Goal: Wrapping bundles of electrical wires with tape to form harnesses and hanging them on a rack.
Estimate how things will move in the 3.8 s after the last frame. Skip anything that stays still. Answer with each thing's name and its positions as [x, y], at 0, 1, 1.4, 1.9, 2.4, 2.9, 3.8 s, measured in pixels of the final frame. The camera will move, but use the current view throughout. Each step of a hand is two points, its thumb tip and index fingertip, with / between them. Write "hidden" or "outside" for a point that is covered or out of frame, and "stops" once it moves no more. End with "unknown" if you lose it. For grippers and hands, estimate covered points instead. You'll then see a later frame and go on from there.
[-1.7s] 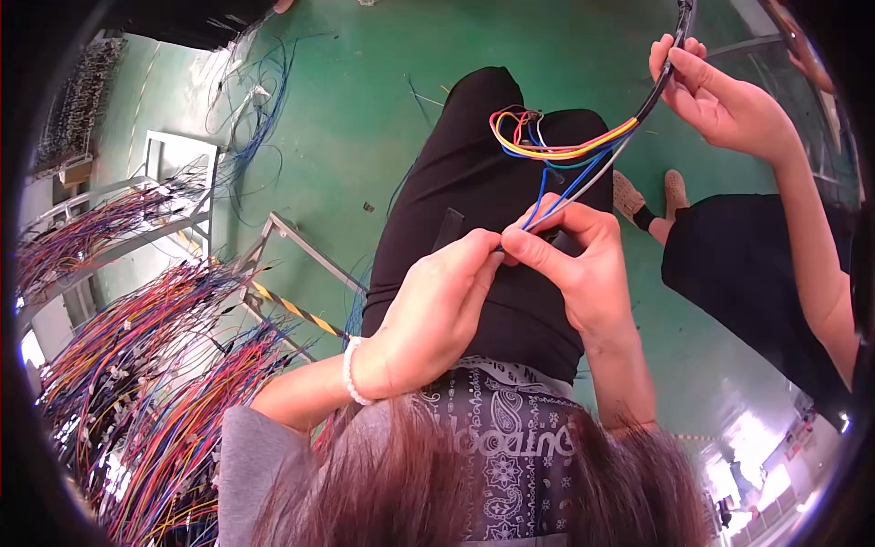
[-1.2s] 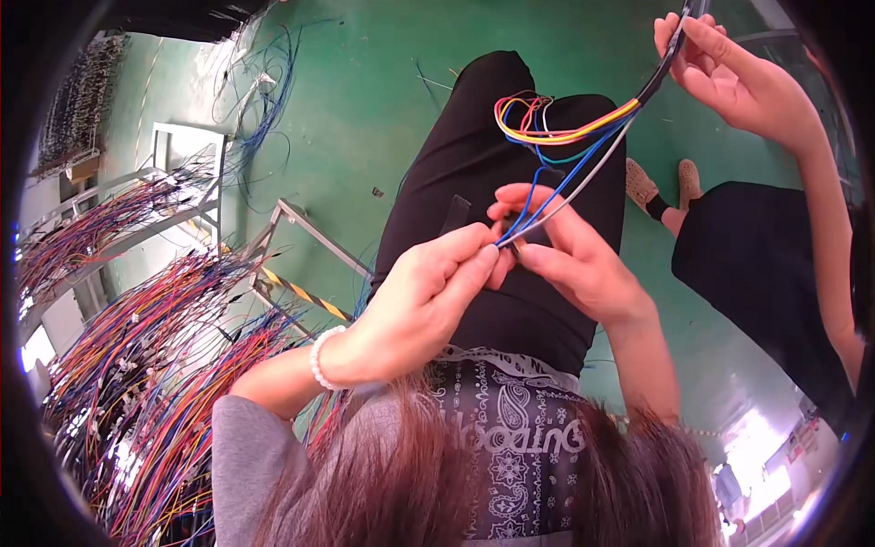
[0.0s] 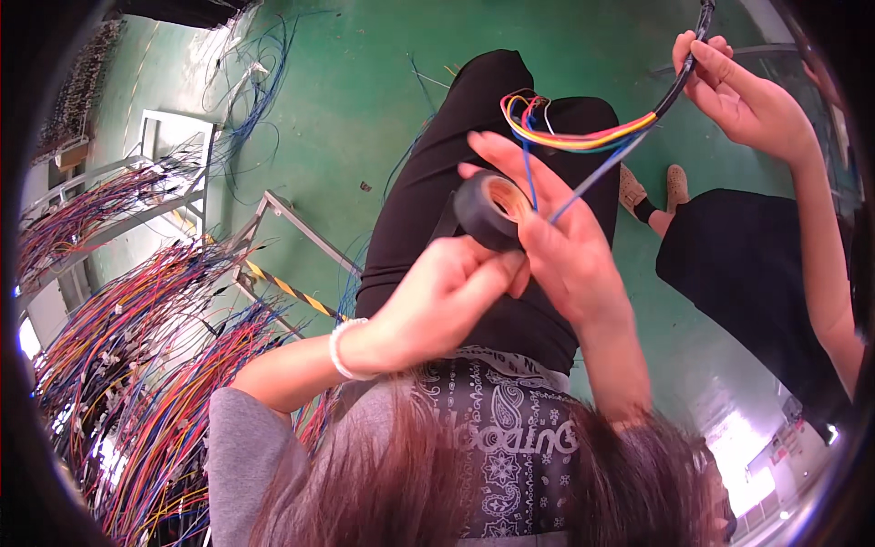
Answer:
multicolored wire harness: [615, 139] [584, 118] [551, 97] [576, 115] [564, 102] [581, 120] [568, 118]
black tape roll: [492, 209] [469, 190] [461, 203] [479, 201] [540, 191] [559, 233] hidden
left hand: [523, 261]/[516, 286] [379, 162]/[500, 278] [466, 236]/[473, 281] [486, 263]/[488, 271] [470, 264]/[467, 262] [480, 269]/[467, 274] [435, 229]/[429, 244]
right hand: [539, 216]/[493, 146] [550, 227]/[518, 213] [494, 246]/[433, 173] [506, 222]/[492, 178] [585, 238]/[525, 215] [571, 223]/[524, 212] [499, 305]/[505, 301]

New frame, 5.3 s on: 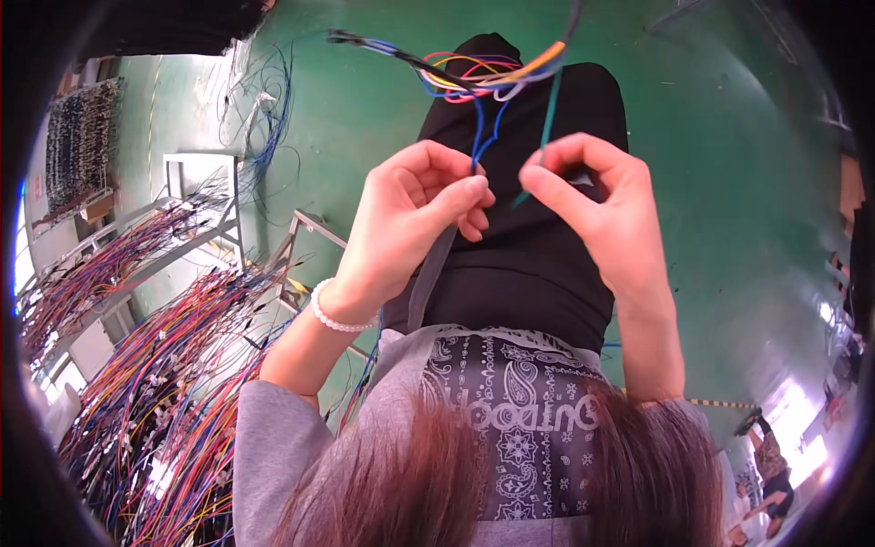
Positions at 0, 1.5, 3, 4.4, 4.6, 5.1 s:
multicolored wire harness: [513, 79] [543, 78] [502, 80] [499, 79] [497, 79] [504, 83]
black tape roll: [581, 179] [570, 190] [524, 193] [497, 203] [458, 200] [460, 188]
left hand: [478, 177]/[472, 175] [505, 214]/[510, 196] [467, 194]/[482, 203] [467, 205]/[471, 232] [465, 205]/[476, 214] [465, 204]/[479, 243]
right hand: [529, 179]/[538, 177] [523, 191]/[515, 177] [477, 187]/[481, 191] [491, 219]/[468, 190] [512, 195]/[470, 186] [478, 190]/[441, 166]

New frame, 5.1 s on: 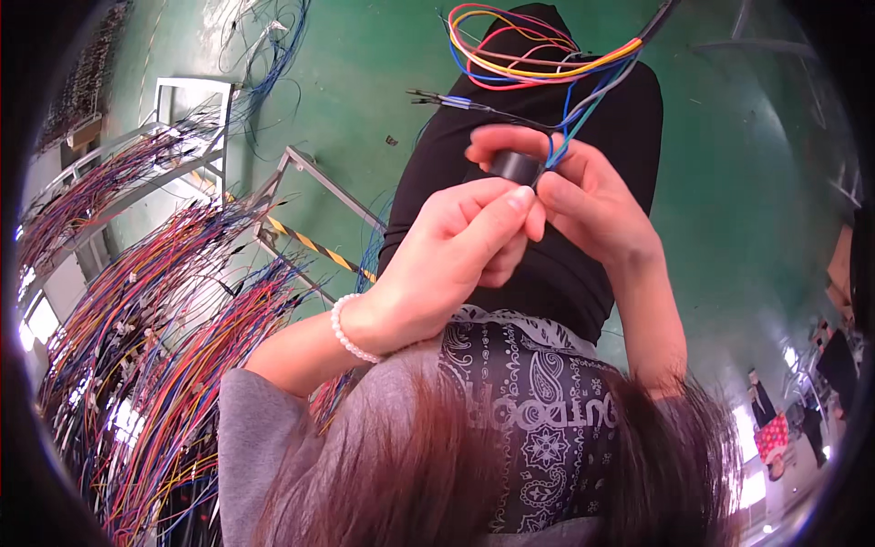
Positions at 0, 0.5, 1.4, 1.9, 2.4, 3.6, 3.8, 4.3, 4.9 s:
multicolored wire harness: [599, 74] [598, 67] [591, 64] [622, 74] [630, 100] [635, 94] [646, 105] [642, 108] [633, 102]
black tape roll: [517, 170] [507, 125] [591, 176] [531, 195] [585, 184] [597, 194] [621, 237] [568, 232] [616, 209]
left hand: [523, 190]/[528, 236] [515, 199]/[528, 212] [523, 192]/[506, 198] [528, 220]/[532, 200] [546, 238]/[523, 250] [534, 237]/[516, 227] [525, 235]/[532, 216] [543, 240]/[551, 235] [521, 237]/[492, 226]
right hand: [545, 180]/[493, 137] [582, 192]/[574, 163] [587, 205]/[586, 154] [533, 174]/[523, 149] [573, 203]/[587, 161] [595, 204]/[548, 125] [606, 265]/[595, 179] [560, 211]/[560, 144] [592, 201]/[551, 191]

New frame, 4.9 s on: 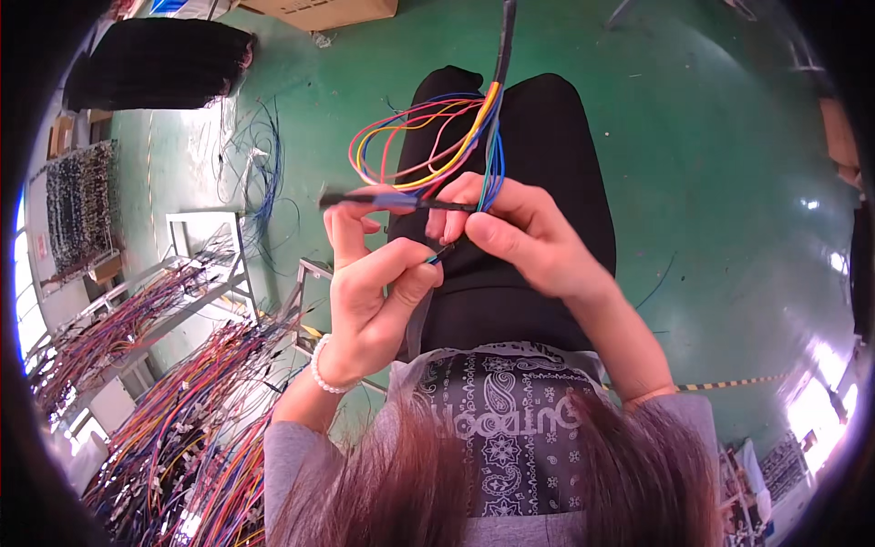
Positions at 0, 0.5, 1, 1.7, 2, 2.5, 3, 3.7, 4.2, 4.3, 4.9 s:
multicolored wire harness: [481, 130] [437, 125] [376, 110] outside hidden outside hidden hidden hidden hidden hidden
black tape roll: [517, 219] [547, 193] [470, 14] outside hidden hidden hidden hidden hidden hidden hidden
left hand: [440, 273]/[423, 273] [418, 270]/[416, 270] [243, 170]/[268, 157] outside outside [270, 79]/[270, 73] unknown
right hand: [472, 224]/[447, 231] [500, 199]/[507, 175] [447, 161]/[449, 153] outside unknown

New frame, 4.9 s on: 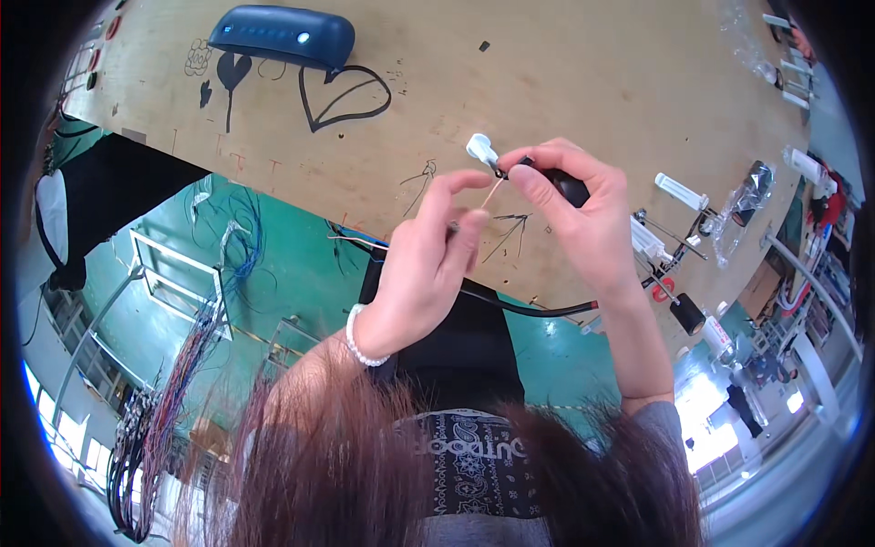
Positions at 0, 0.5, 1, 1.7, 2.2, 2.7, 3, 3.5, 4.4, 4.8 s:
multicolored wire harness: [376, 246] [377, 241] [380, 242] [377, 244] [379, 237] [471, 204] [473, 211] stops
black tape roll: [561, 187] [554, 179] [549, 250] [567, 179] [572, 229] [506, 232] [495, 214] [495, 227] [506, 222] [505, 226]
left hand: [479, 215]/[479, 206] [489, 204]/[486, 199] [490, 224]/[466, 203] [491, 212]/[475, 210] [486, 203]/[476, 200] [464, 213]/[462, 208] [463, 219]/[461, 220] [466, 214]/[455, 215] [470, 219]/[457, 193] [471, 222]/[468, 212]
right hand: [515, 176]/[509, 171] [510, 163]/[508, 163] [500, 236]/[505, 222] [517, 160]/[528, 167] [563, 185]/[563, 169] [500, 250]/[504, 202] [495, 228]/[489, 181] [502, 235]/[474, 189] [516, 220]/[488, 189] [517, 230]/[517, 200]

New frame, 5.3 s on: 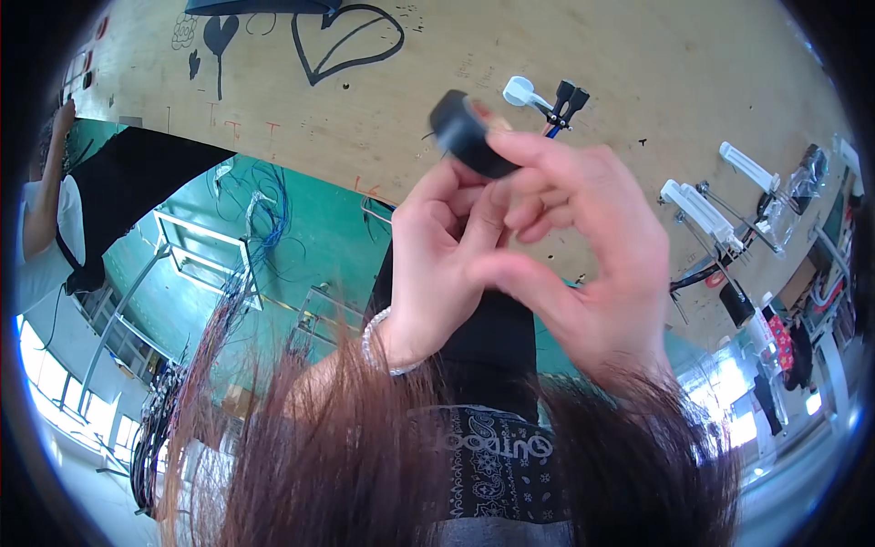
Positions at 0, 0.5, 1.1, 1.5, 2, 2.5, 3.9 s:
multicolored wire harness: [547, 137] [521, 172] [502, 203] [486, 210] [454, 246] [488, 219] [467, 251]
black tape roll: [472, 134] [492, 145] [501, 155] [512, 152] [470, 159] [516, 254] [502, 254]
left hand: [509, 186]/[507, 178] [501, 183]/[518, 214] [490, 222]/[496, 219] [469, 233]/[485, 238] [472, 248]/[478, 234] [459, 251]/[464, 240] [445, 276]/[453, 266]
right hand: [495, 264]/[524, 160] [542, 175]/[516, 135] [506, 177]/[543, 142] [557, 175]/[503, 132] [483, 212]/[515, 177] [494, 262]/[496, 216] [514, 252]/[481, 204]

